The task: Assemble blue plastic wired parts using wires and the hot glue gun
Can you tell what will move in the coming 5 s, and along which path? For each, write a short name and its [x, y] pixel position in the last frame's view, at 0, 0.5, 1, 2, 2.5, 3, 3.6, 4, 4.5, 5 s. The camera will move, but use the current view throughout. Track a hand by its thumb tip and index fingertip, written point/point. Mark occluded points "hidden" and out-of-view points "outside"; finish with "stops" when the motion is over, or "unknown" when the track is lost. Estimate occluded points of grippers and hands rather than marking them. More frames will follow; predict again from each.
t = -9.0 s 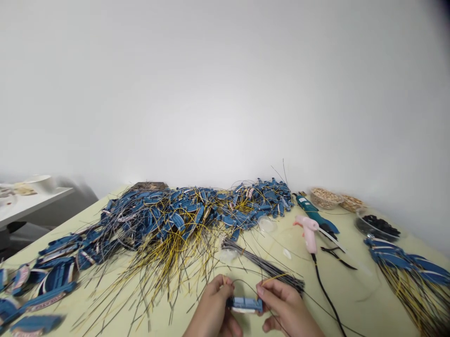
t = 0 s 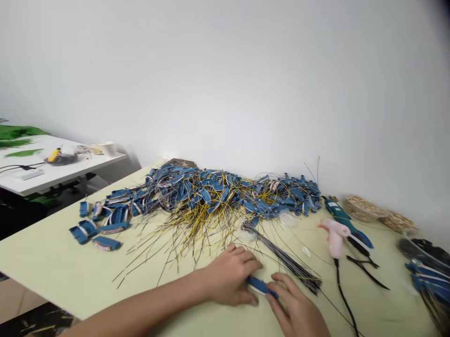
blue plastic part with yellow and gray wires: [260, 286] [264, 286] [263, 284] [264, 286] [273, 284] [307, 267] [315, 277] [288, 290] [277, 276] [277, 276]
left hand: [259, 308]/[265, 270] [250, 288]/[258, 266] [250, 266]/[244, 279] [260, 279]/[254, 281] [261, 277]/[259, 291] [225, 223]/[218, 222] [303, 296]/[303, 326] outside [257, 223]/[255, 216] [258, 229]/[258, 221]
right hand: [271, 293]/[265, 290] [275, 299]/[266, 296] [282, 296]/[270, 290] [277, 291]/[270, 283] [276, 282]/[280, 271] [311, 267]/[309, 254] [333, 285]/[319, 266] [294, 286]/[285, 278] [264, 239]/[265, 233] [263, 235]/[265, 229]

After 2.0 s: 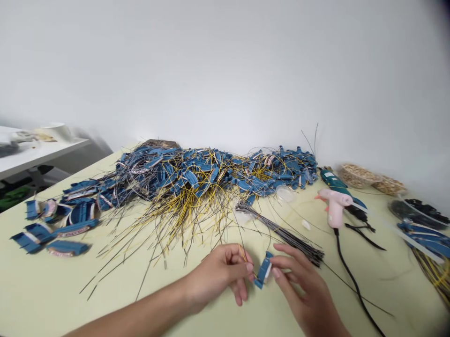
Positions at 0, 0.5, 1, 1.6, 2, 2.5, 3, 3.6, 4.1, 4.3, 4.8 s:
blue plastic part with yellow and gray wires: [264, 270] [274, 267] [314, 247] [334, 266] [290, 271] [277, 256] stops
left hand: [260, 268]/[253, 269] [261, 267]/[260, 280] [213, 210]/[204, 209] [321, 295]/[318, 322] outside [252, 204]/[249, 196] [253, 210]/[253, 201] [253, 214]/[253, 205] [251, 214]/[249, 205] [248, 211]/[245, 203] [221, 193]/[212, 191]
right hand: [278, 273]/[270, 267] [278, 267]/[281, 253] [319, 247]/[315, 232] [366, 281]/[349, 260] [297, 266]/[287, 259] [260, 220]/[261, 213] [259, 215]/[261, 208] [257, 218]/[259, 211] unknown

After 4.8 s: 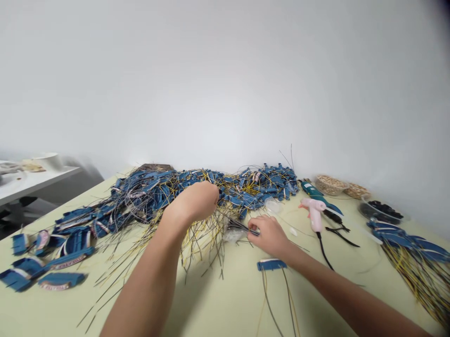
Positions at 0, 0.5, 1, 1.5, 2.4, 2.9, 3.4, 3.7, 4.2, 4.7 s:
single gray wire: [231, 215] [215, 213] [266, 209] [287, 235] [311, 296] [303, 304] [310, 303] [313, 303] [316, 295] [309, 287]
left hand: [218, 208]/[210, 207] [181, 199]/[182, 208] [223, 181]/[223, 188] [283, 243]/[278, 253] [265, 230]/[258, 239] [283, 260]/[283, 269] [287, 257]/[289, 250] [291, 242]/[285, 245] [305, 250]/[305, 258] [305, 256]/[303, 261]
right hand: [248, 232]/[249, 225] [249, 234]/[250, 226] [313, 202]/[322, 188] [284, 243]/[275, 243] unknown

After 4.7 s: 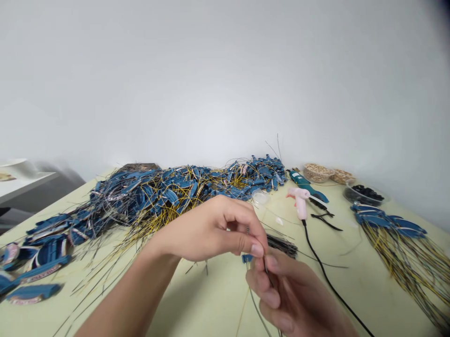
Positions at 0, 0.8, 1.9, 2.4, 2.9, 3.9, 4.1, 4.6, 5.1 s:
blue plastic part with yellow and gray wires: [247, 258] [247, 258] [247, 258] [247, 258] [247, 258] [253, 249] [235, 197] [236, 265] [246, 294]
single gray wire: [271, 286] [263, 293] [278, 286] [285, 299] [274, 314] hidden hidden hidden [290, 309]
left hand: [268, 254]/[267, 260] [255, 241]/[253, 245] [271, 252]/[297, 241] [298, 279]/[282, 272] unknown
right hand: [261, 261]/[257, 271] [260, 256]/[249, 249] [277, 244]/[270, 247] [286, 248]/[280, 251] [269, 246]/[268, 256] unknown

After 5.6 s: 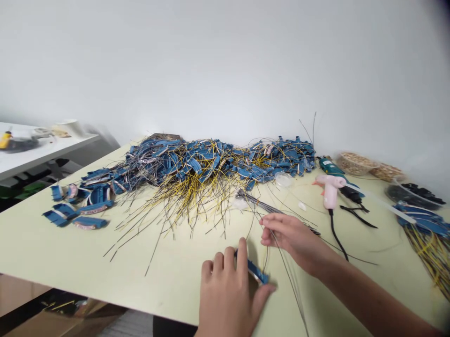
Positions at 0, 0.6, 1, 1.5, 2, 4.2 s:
blue plastic part with yellow and gray wires: [254, 270] [263, 258] [262, 259] [265, 265] [266, 268] [271, 296]
single gray wire: [290, 279] [326, 281] [288, 260] [286, 276] [290, 280] [348, 249]
left hand: [266, 281]/[244, 240] [246, 264]/[251, 261] [250, 270]/[254, 273] [252, 280]/[259, 276] [255, 287]/[262, 280] [259, 294]/[265, 304]
right hand: [260, 219]/[261, 226] [285, 228]/[283, 230] [289, 263]/[283, 268] [293, 278]/[288, 268] [298, 284]/[296, 273] [362, 255]/[363, 242]

